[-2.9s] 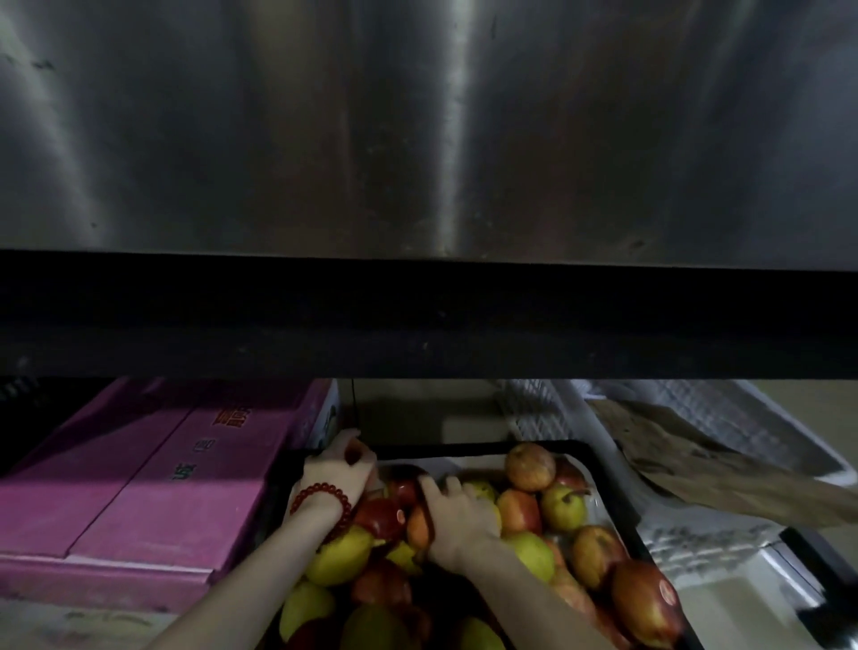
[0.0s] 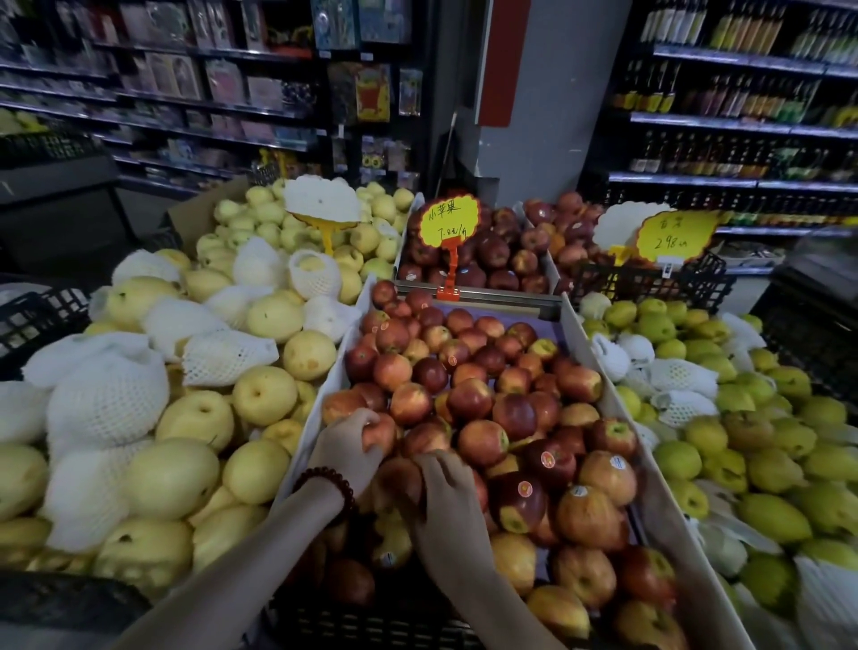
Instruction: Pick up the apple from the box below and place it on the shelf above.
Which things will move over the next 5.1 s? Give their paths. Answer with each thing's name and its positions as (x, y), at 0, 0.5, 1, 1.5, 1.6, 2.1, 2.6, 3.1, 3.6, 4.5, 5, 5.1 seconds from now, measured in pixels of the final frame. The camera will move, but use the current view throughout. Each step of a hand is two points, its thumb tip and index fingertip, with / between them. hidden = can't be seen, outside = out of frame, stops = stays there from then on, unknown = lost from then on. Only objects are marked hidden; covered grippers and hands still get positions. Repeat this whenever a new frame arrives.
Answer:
dark red apple with red sticker: outside outside outside outside outside outside outside outside outside outside (432, 480) (431, 495)
deep red apple with yellow stem end: outside outside outside outside outside outside outside (427, 648) outside outside (543, 524) (523, 519)
left hand: (378, 435)/(380, 410) (508, 534)/(520, 515) outside outside outside outside outside/(390, 646) outside outside outside (471, 501)/(438, 454) (461, 525)/(429, 463)
right hand: (405, 490)/(411, 452) (548, 531)/(543, 532) outside outside outside outside outside/(443, 635) (416, 647)/(439, 628) outside outside (507, 531)/(546, 487) (489, 536)/(522, 488)

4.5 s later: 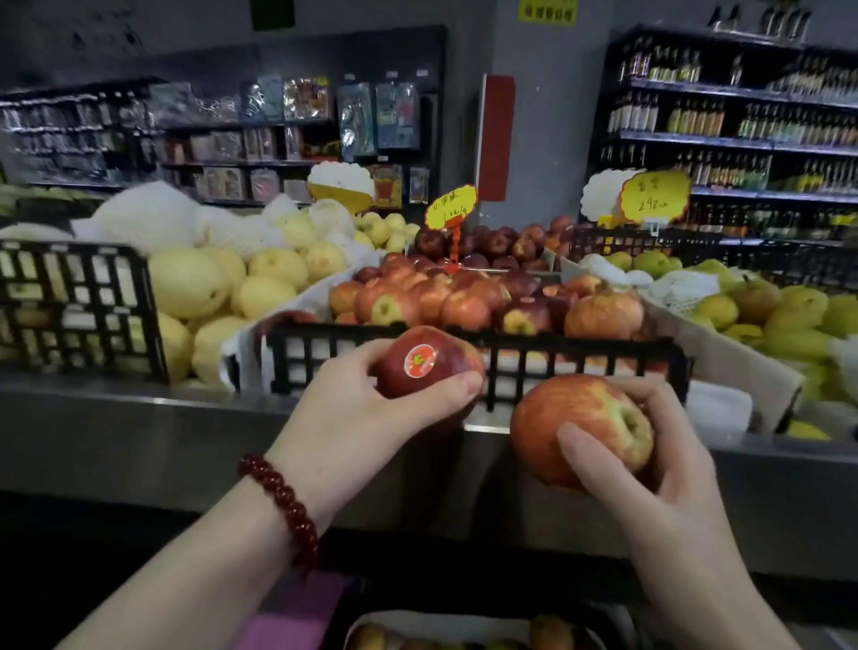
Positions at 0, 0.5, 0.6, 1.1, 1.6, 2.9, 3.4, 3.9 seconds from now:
dark red apple with red sticker: (429, 375) (433, 229) (434, 262) (430, 272) hidden hidden hidden hidden
deep red apple with yellow stem end: (581, 432) (540, 258) (523, 283) (502, 316) (504, 325) stops
left hand: (477, 394)/(454, 358) (470, 236)/(439, 229) (462, 279)/(432, 262) (451, 282)/(444, 275) (483, 232)/(495, 238) outside outside/(566, 627) outside/(557, 601)
right hand: (578, 467)/(580, 403) (505, 243)/(541, 223) (490, 275)/(520, 248) (488, 296)/(493, 271) (536, 212)/(530, 217) outside outside outside

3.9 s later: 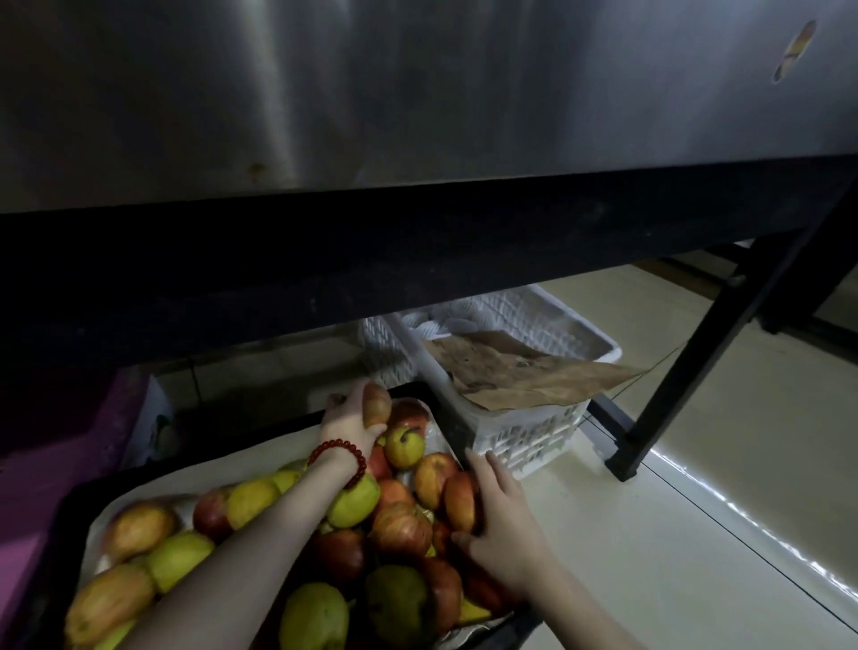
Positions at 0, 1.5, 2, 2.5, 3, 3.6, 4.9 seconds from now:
yellow-brown apple: (373, 405) hidden outside outside outside outside outside
orange-red apple with sticker: (464, 501) hidden outside outside outside outside outside

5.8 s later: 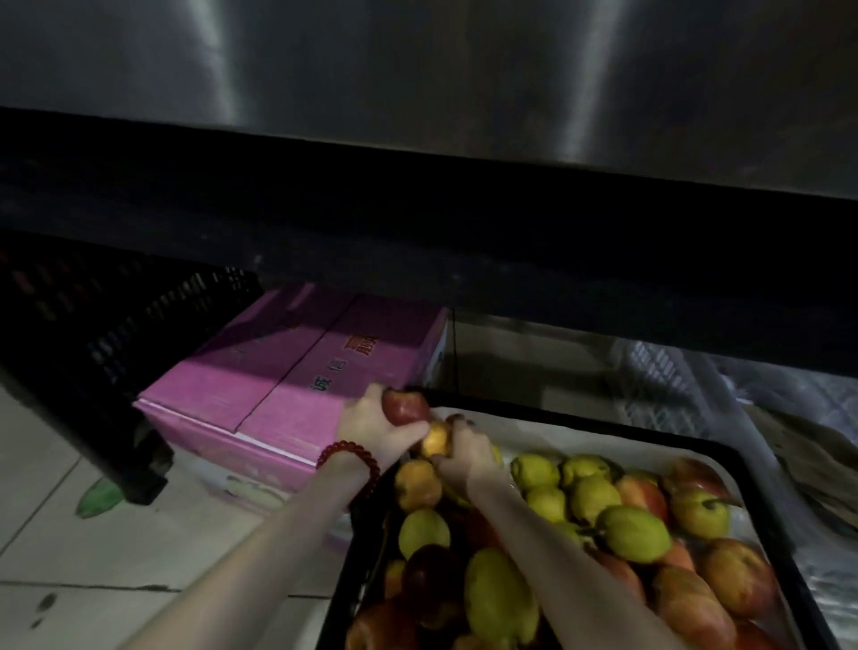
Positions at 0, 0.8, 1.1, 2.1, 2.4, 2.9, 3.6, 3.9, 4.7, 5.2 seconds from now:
dull red apple: (405, 407) (400, 406) (448, 427) hidden hidden outside outside stops
yellow apple with white sticker: (434, 438) (460, 428) (547, 489) hidden hidden outside hidden hidden hidden hidden
left hand: (433, 425)/(393, 397) (426, 423)/(393, 395) (491, 446)/(453, 410) unknown
right hand: (435, 456)/(446, 423) (438, 441)/(480, 412) (538, 491)/(539, 465) unknown

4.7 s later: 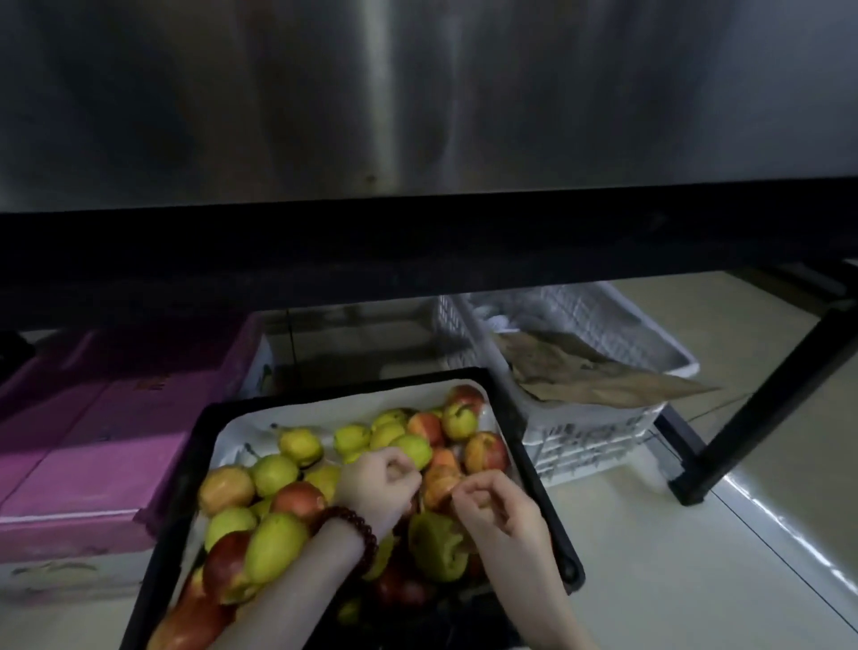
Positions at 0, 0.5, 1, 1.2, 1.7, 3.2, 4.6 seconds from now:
red-orange apple: (425, 429) (413, 416) (399, 402) (387, 413) (378, 412) outside outside
red-yellow streaked apple: (465, 399) (465, 399) (466, 401) hidden hidden outside outside
left hand: (414, 469)/(419, 479) (444, 438)/(438, 425) (420, 390)/(403, 381) (405, 405)/(391, 387) (397, 404)/(382, 385) outside outside
right hand: (453, 495)/(453, 505) (477, 414)/(476, 416) (467, 381)/(477, 371) (455, 391)/(469, 372) (459, 423)/(462, 407) unknown

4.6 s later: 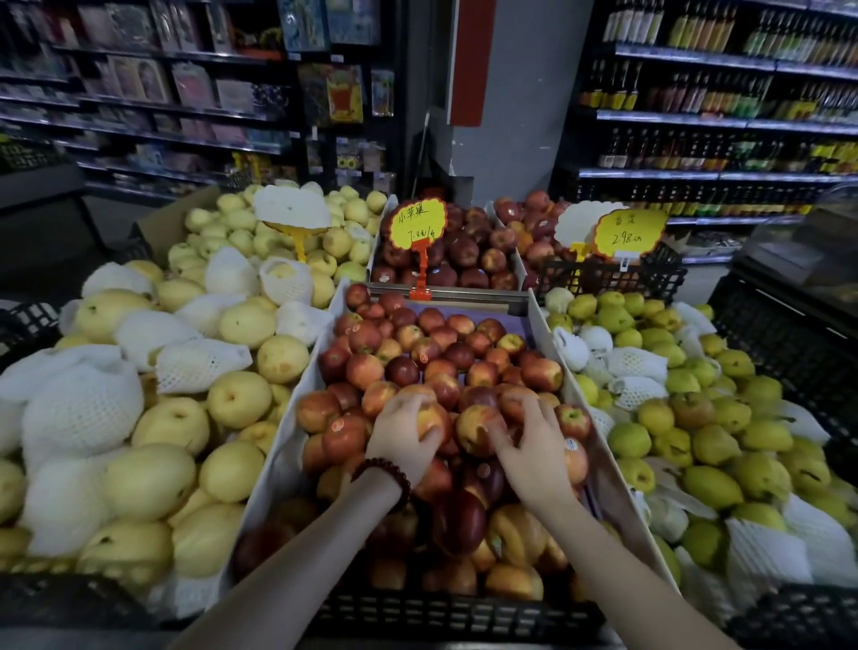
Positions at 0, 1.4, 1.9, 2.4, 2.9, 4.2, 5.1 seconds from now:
yellow-orange apple: hidden hidden hidden outside outside outside (304, 462)
smooth red apple: hidden outside outside outside outside outside (335, 526)
left hand: (439, 421)/(434, 392) outside outside outside/(351, 640) outside/(355, 642) outside/(446, 635) (324, 474)/(310, 443)
right hand: (491, 422)/(501, 396) outside outside outside outside outside (311, 569)/(335, 498)

